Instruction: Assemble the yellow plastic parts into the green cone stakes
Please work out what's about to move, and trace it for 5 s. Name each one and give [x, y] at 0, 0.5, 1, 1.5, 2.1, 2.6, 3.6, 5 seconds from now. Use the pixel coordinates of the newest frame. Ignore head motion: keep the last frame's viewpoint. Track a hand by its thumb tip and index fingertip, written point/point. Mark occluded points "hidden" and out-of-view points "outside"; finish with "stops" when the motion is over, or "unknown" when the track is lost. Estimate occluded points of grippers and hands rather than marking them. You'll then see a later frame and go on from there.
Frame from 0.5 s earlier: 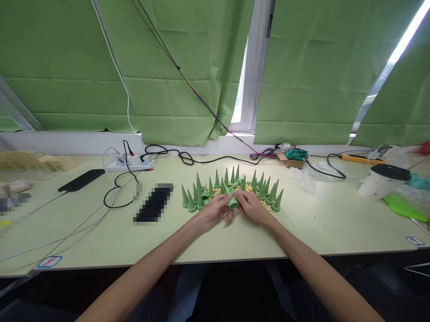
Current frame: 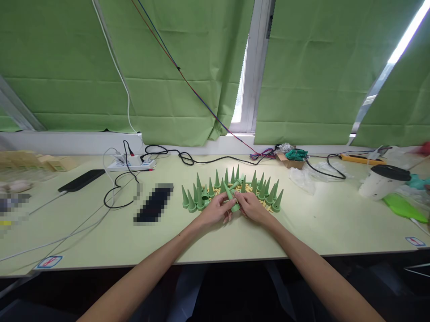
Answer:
green plastic cone stake: [232, 200] [233, 199] [233, 198] [235, 192] [241, 204] [234, 203] stops
left hand: [238, 200]/[240, 201] [238, 205]/[235, 209] [238, 201]/[240, 201] [232, 190]/[234, 204] [236, 196]/[237, 209] [240, 205]/[237, 199] [238, 207]/[238, 198] [228, 192]/[241, 223]
right hand: [235, 192]/[242, 209] [235, 194]/[245, 212] [235, 190]/[244, 208] [241, 186]/[244, 203] [237, 191]/[239, 208] stops

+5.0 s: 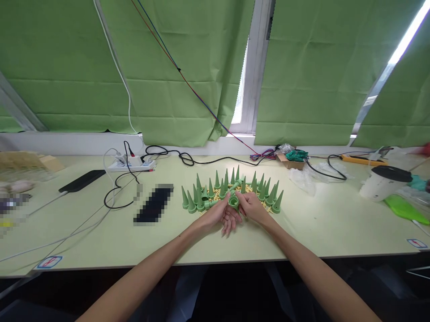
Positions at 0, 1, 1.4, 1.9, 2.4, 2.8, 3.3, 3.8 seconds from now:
left hand: [228, 192]/[241, 224] [241, 208]/[239, 209] [239, 206]/[234, 212] [235, 198]/[234, 205] [231, 192]/[233, 219] [234, 195]/[238, 219] [237, 201]/[237, 215] [240, 204]/[230, 210]
right hand: [235, 192]/[245, 214] [235, 194]/[245, 212] [235, 194]/[246, 210] [236, 192]/[247, 204] [238, 189]/[246, 207] [236, 191]/[244, 211] [238, 191]/[246, 209] [238, 190]/[247, 208]

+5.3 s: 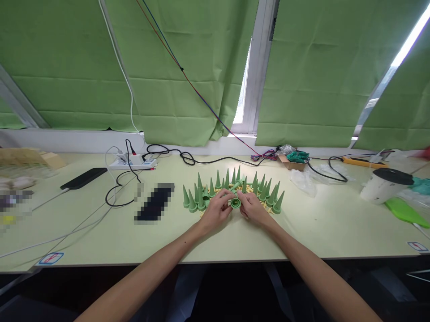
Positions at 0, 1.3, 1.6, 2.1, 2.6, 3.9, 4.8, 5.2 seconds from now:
left hand: [229, 206]/[239, 202] [236, 199]/[236, 210] [238, 203]/[232, 209] [239, 204]/[234, 210] [233, 192]/[237, 197] [233, 194]/[234, 207] stops
right hand: [237, 192]/[246, 214] [236, 193]/[244, 212] [235, 194]/[245, 212] [235, 194]/[247, 212] [230, 199]/[242, 209] [230, 209]/[239, 217] stops

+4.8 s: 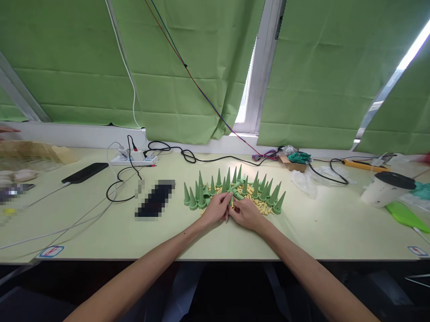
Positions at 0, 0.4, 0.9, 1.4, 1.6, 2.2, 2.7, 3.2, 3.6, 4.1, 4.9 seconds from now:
left hand: [234, 193]/[233, 206] [234, 193]/[232, 206] [234, 193]/[232, 206] [235, 194]/[231, 207] [235, 194]/[232, 204] [234, 196]/[227, 203] [231, 192]/[226, 192] [242, 213]/[234, 221] [240, 216]/[232, 221] stops
right hand: [231, 208]/[239, 217] [231, 208]/[240, 216] [231, 207]/[238, 217] [231, 207]/[240, 217] [230, 206]/[239, 215] [246, 193]/[242, 187] [245, 197]/[236, 190] [243, 199]/[237, 194] [243, 197]/[235, 195] [242, 197]/[236, 196] [242, 199]/[236, 198]

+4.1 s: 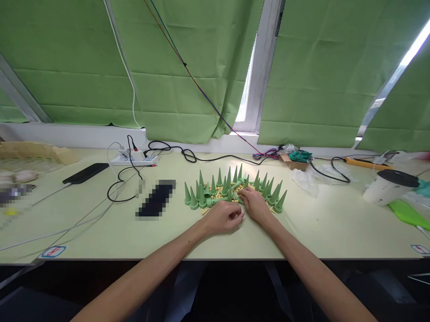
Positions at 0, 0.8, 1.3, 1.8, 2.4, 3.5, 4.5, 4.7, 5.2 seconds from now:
left hand: [241, 216]/[233, 221] [240, 215]/[233, 222] [240, 212]/[235, 218] [239, 205]/[238, 210] [236, 198]/[237, 202] [232, 192]/[228, 187] [233, 196]/[227, 203] [234, 196]/[228, 203] [237, 200]/[233, 195]

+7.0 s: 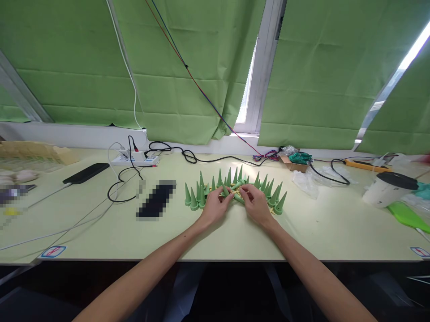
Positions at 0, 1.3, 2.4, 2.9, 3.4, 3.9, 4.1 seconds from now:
right hand: [242, 190]/[238, 193] [239, 193]/[235, 195] [238, 191]/[247, 203] [242, 189]/[243, 200] [240, 192]/[242, 201] [239, 191]/[246, 203] [240, 190]/[244, 200]

